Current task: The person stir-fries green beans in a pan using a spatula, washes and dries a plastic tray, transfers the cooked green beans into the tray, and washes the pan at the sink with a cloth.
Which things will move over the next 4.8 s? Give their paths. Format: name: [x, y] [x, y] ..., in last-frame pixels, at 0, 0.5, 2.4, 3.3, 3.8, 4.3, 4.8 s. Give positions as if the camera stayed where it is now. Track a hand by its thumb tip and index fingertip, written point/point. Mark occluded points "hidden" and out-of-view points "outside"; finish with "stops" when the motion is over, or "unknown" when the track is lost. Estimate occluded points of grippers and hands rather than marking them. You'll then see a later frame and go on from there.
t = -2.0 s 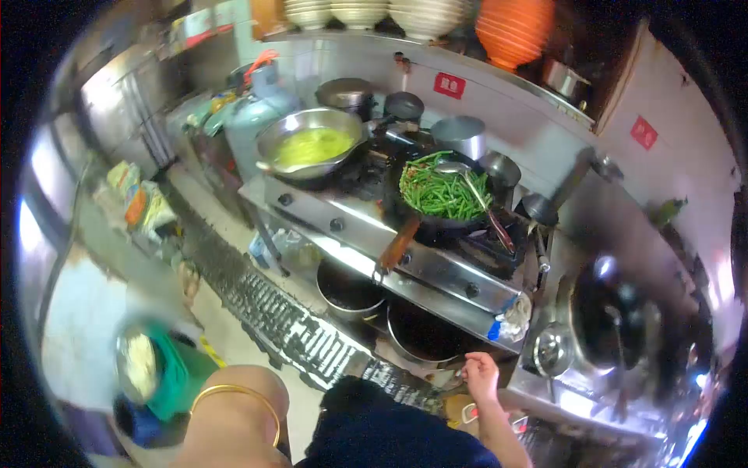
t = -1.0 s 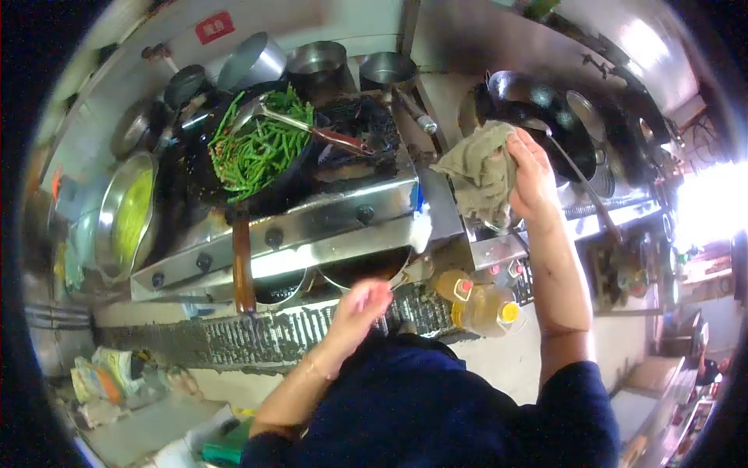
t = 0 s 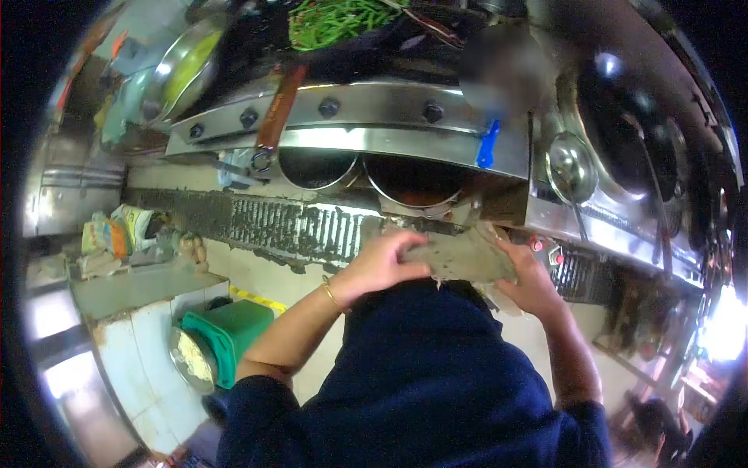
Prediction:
black wok with wooden handle: [339, 23] [339, 23] [442, 143] [466, 189] [467, 184] [478, 233] [470, 247]
grey-beige cloth: [462, 255] [289, 257] [281, 133] [408, 67] [400, 65] [414, 105] [414, 117]
slotted metal spatula with dark red handle: [415, 14] [415, 14] [478, 169] [395, 215] [358, 200] [376, 236] [362, 242]
stir-fried green beans: [339, 20] [339, 20] [429, 145] [452, 169] [447, 153] [436, 202] [410, 205]
left hand: [424, 265]/[425, 236] [245, 245]/[247, 239] [286, 149]/[321, 151] [413, 83]/[423, 107] [410, 93]/[416, 110] [428, 129]/[439, 143] [425, 142]/[435, 152]
right hand: [505, 274]/[501, 247] [443, 221]/[437, 206] [406, 228]/[443, 207] [338, 140]/[350, 161] [331, 129]/[336, 148] [351, 167]/[355, 185] [341, 177]/[342, 194]

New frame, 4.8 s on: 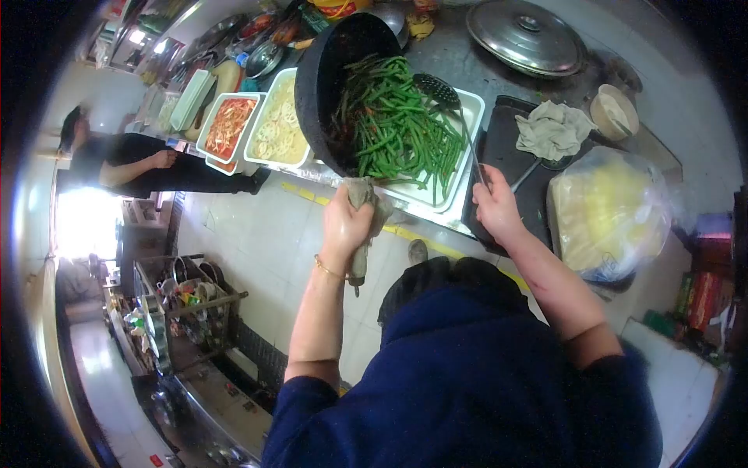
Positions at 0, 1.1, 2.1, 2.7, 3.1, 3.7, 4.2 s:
black wok with wooden handle: [348, 96] [338, 93] [323, 87] [336, 72] [340, 66] [337, 64] [350, 60]
grey-beige cloth: [363, 216] [372, 213] [378, 204] [381, 199] [377, 192] stops
slotted metal spatula with dark red handle: [463, 123] [428, 96] [492, 130] [445, 118] [421, 125] [461, 133] [485, 147]
stir-fried green beans: [397, 126] [398, 134] [410, 138] [421, 140] stops
left hand: [367, 205]/[360, 194] [370, 202]/[365, 189] [373, 194]/[364, 185] [377, 191]/[369, 177] [377, 185]/[368, 171] stops
right hand: [477, 185]/[479, 170] [463, 130]/[455, 111] [525, 184]/[525, 159] [495, 189]/[494, 158] [464, 191]/[461, 161] [502, 197]/[501, 167] [528, 205]/[526, 178]

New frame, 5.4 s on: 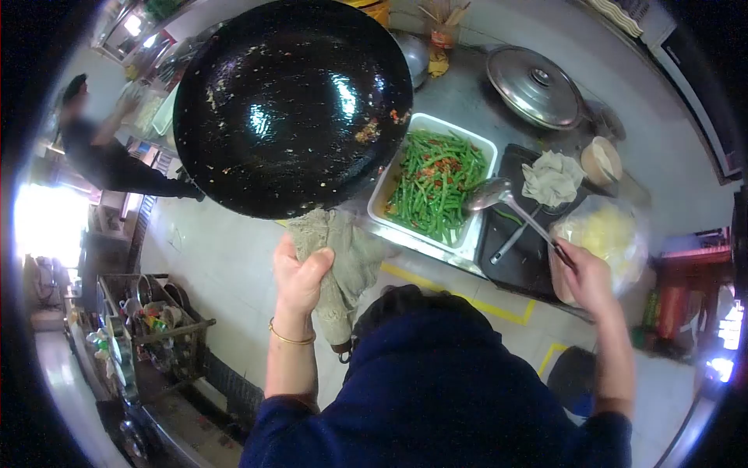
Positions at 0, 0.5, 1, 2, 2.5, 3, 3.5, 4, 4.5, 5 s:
black wok with wooden handle: [292, 108] [284, 106] [319, 144] [260, 293] [212, 392] [201, 442] outside outside outside outside
grey-beige cloth: [337, 267] [331, 261] [350, 289] [359, 384] [288, 421] [228, 438] outside outside outside outside
slotted metal spatula with dark red handle: [521, 214] [450, 169] [379, 183] [324, 302] [239, 382] [167, 407] [148, 436] [158, 467] outside outside
left hand: [326, 253]/[324, 222] [322, 256]/[319, 224] [339, 280]/[336, 246] [349, 388]/[330, 368] [281, 418]/[269, 403] [227, 444]/[226, 436] outside outside outside outside
right hand: [569, 266]/[561, 240] [495, 215]/[488, 192] [430, 242]/[414, 241] [445, 207]/[433, 187] [272, 388]/[284, 389] [177, 398]/[182, 400] [150, 429]/[150, 429] [159, 460]/[157, 461] outside outside

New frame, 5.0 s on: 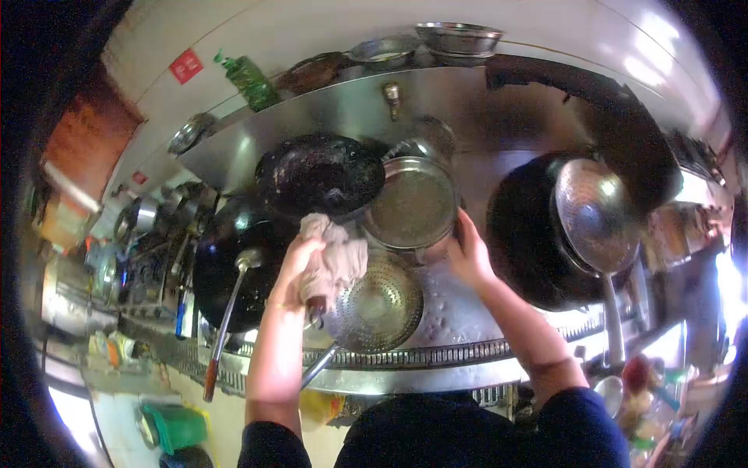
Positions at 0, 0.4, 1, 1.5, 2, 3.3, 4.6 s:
black wok with wooden handle: [319, 175] [382, 234] [392, 226] [375, 233] [374, 221] [375, 226] [371, 233]
grey-beige cloth: [333, 260] [359, 340] [389, 319] [399, 317] [391, 312] [398, 310] [400, 313]
slotted metal spatula with dark red handle: [444, 175] [497, 319] [467, 301] stops
left hand: [322, 242]/[332, 225] [348, 333]/[361, 307] [384, 319]/[387, 297] [394, 309]/[402, 298] [387, 296]/[399, 282] [393, 294]/[407, 297] [393, 296]/[404, 298]
right hand: [449, 239]/[461, 208] [509, 370]/[513, 350] [383, 90]/[385, 82] [427, 114]/[424, 102] [394, 156]/[395, 158] [410, 80]/[407, 80] [413, 82]/[415, 79]

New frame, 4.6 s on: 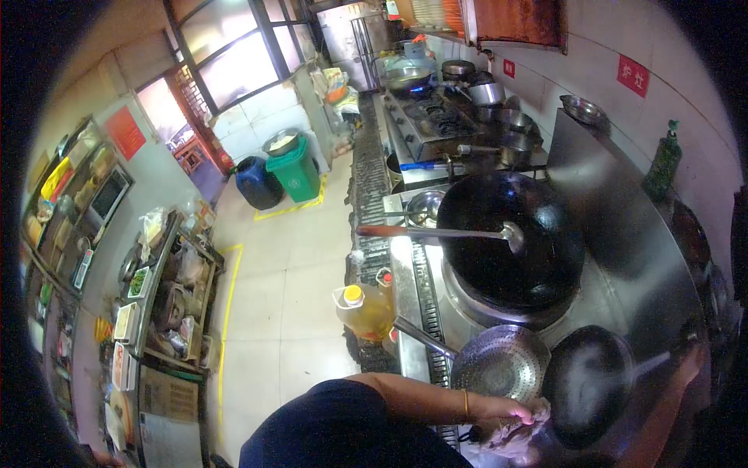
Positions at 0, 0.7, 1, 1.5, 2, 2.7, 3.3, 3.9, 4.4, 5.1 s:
black wok with wooden handle: [588, 386] [588, 386] [585, 391] [544, 428] outside outside outside stops
grey-beige cloth: [514, 431] [511, 433] [500, 432] [431, 434] [363, 447] outside outside [488, 435] [539, 465] outside
left hand: [531, 422]/[529, 431] [523, 429]/[517, 437] [511, 442]/[520, 440] [438, 442]/[465, 445] [368, 456]/[391, 466] outside [390, 461]/[397, 462] [395, 463]/[404, 461] [395, 463]/[405, 462] [404, 463]/[407, 465]
right hand: [698, 344]/[700, 342] [685, 346]/[687, 336] [665, 369]/[679, 364] outside outside outside outside [482, 444]/[492, 436] [531, 453]/[543, 460] outside

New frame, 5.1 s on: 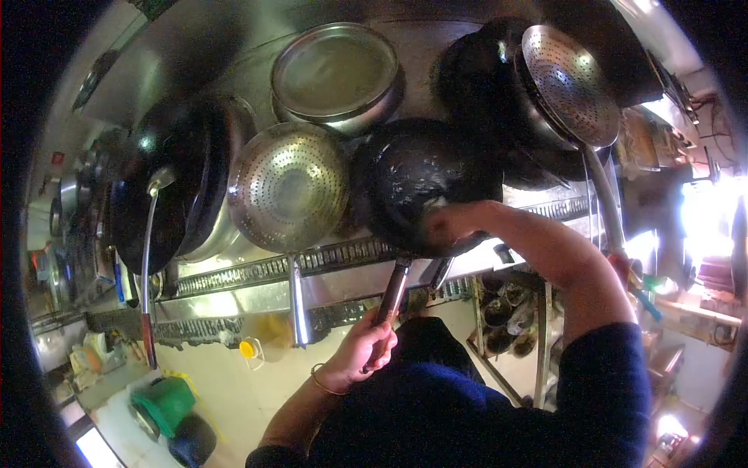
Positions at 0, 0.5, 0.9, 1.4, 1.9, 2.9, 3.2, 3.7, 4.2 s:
grey-beige cloth: [435, 225] [406, 149] [385, 215] [445, 168] [387, 207] [403, 166] [290, 164] [273, 194] [256, 205]
left hand: [386, 324]/[395, 314] [376, 321]/[386, 312] [389, 324]/[401, 316] [379, 327]/[396, 320] [382, 329]/[389, 325] [367, 139]/[388, 148] [282, 142]/[294, 137] [257, 171]/[276, 170] [237, 196]/[252, 192]
right hand: [437, 238]/[432, 233] [402, 171]/[395, 150] [399, 233]/[379, 215] [453, 189]/[441, 178] [397, 228]/[384, 218] [417, 153]/[404, 143] [275, 184]/[277, 145] [248, 197]/[259, 188] [378, 227]/[377, 229]

